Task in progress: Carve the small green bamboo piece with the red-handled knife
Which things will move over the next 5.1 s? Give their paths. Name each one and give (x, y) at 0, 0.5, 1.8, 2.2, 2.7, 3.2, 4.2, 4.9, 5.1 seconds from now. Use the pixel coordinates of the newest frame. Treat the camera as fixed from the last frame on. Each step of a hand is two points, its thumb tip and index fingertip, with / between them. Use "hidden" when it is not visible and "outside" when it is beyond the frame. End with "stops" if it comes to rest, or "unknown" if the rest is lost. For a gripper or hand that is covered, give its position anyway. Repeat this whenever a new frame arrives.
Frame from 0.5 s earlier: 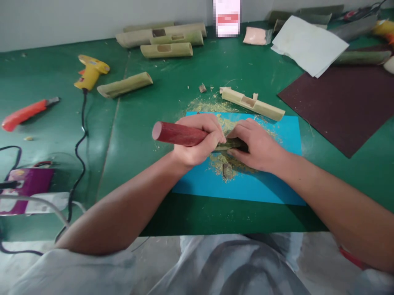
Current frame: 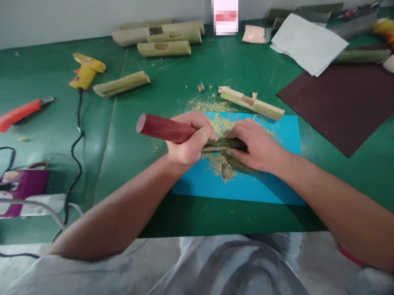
red-handled carving knife: (177, 133) (195, 137) (186, 139) (197, 138) (199, 138) (198, 139) (177, 137) (197, 138) (196, 137)
small dark green bamboo piece: (220, 145) (230, 146) (226, 145) (231, 145) (232, 145) (234, 145) (221, 144) (231, 144) (230, 144)
left hand: (215, 128)/(212, 142) (229, 139)/(228, 142) (220, 136)/(216, 146) (230, 140)/(228, 144) (233, 143)/(229, 143) (232, 142)/(230, 145) (213, 128)/(212, 142) (229, 139)/(227, 142) (229, 138)/(227, 141)

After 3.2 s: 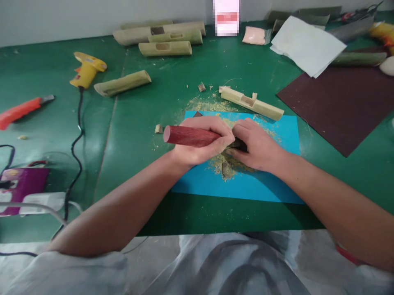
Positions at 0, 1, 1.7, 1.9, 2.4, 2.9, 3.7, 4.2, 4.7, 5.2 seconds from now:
red-handled carving knife: (198, 138) (177, 135) (197, 137) (196, 136) (190, 135) (183, 128) (191, 131) (196, 129) (185, 133) (181, 130)
small dark green bamboo piece: (233, 144) (220, 143) (230, 144) (229, 144) (227, 143) (220, 144) (222, 144) (225, 145) (222, 145) (220, 145)
left hand: (232, 141)/(229, 143) (213, 127)/(211, 141) (229, 137)/(227, 141) (228, 137)/(226, 140) (225, 135)/(218, 143) (218, 126)/(213, 139) (217, 127)/(222, 134) (228, 133)/(225, 136) (221, 130)/(217, 142) (216, 124)/(214, 139)

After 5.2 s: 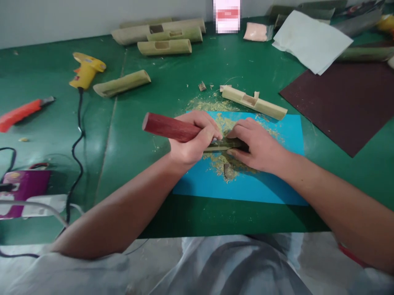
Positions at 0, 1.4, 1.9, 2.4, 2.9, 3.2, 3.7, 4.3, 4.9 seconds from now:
red-handled carving knife: (181, 131) (187, 132) (198, 133) (187, 135) (185, 133) (177, 126) (200, 137) (200, 133) (212, 123)
small dark green bamboo piece: (222, 145) (223, 145) (231, 144) (225, 144) (222, 144) (222, 140) (235, 144) (232, 140) (232, 140)
left hand: (217, 125)/(216, 140) (222, 130)/(222, 139) (231, 137)/(229, 139) (220, 130)/(218, 143) (219, 125)/(219, 137) (211, 112)/(215, 125) (235, 131)/(229, 135) (230, 126)/(229, 136) (235, 125)/(226, 135)
right hand: (228, 151)/(230, 145) (228, 151)/(230, 145) (229, 150)/(236, 147) (230, 151)/(230, 145) (231, 150)/(228, 142) (239, 146)/(238, 141) (233, 148)/(237, 147) (232, 148)/(237, 146) (233, 144)/(238, 141)

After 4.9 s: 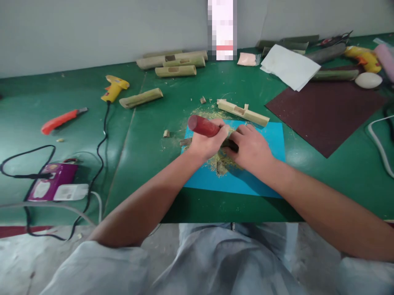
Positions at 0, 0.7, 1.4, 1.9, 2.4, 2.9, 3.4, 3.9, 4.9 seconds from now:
red-handled carving knife: (207, 128) (196, 124) (201, 129) (200, 125) (203, 122) (207, 124) (210, 117) (206, 115) (208, 113)
left hand: (226, 129)/(219, 137) (221, 132)/(216, 140) (224, 128)/(223, 135) (224, 121)/(217, 130) (226, 120)/(218, 132) (232, 119)/(219, 133) (229, 117)/(217, 129) stops

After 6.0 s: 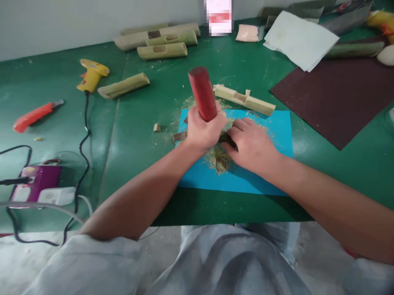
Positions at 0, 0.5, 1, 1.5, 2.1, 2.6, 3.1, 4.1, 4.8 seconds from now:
red-handled carving knife: (205, 100) (199, 100) (195, 95) (205, 101) (201, 101) (202, 102) (196, 108) (201, 99) (197, 95)
left hand: (228, 108)/(212, 123) (230, 101)/(217, 120) (225, 102)/(213, 120) (232, 104)/(218, 120) (230, 99)/(218, 119) (230, 102)/(219, 120) (229, 104)/(216, 124) (229, 99)/(218, 118) (223, 103)/(213, 119)

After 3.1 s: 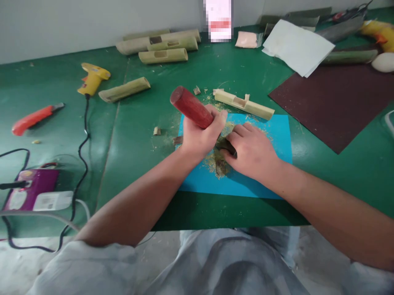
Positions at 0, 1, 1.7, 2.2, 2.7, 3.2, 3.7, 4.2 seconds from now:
red-handled carving knife: (196, 112) (201, 103) (197, 100) (199, 109) (200, 109) (205, 104) (200, 105) (194, 103)
small dark green bamboo piece: (220, 143) (223, 140) stops
left hand: (228, 109)/(216, 128) (229, 103)/(218, 122) (223, 107)/(213, 123) (230, 107)/(218, 126) (229, 107)/(218, 125) (227, 115)/(216, 128) (232, 102)/(220, 122) (225, 104)/(212, 126)

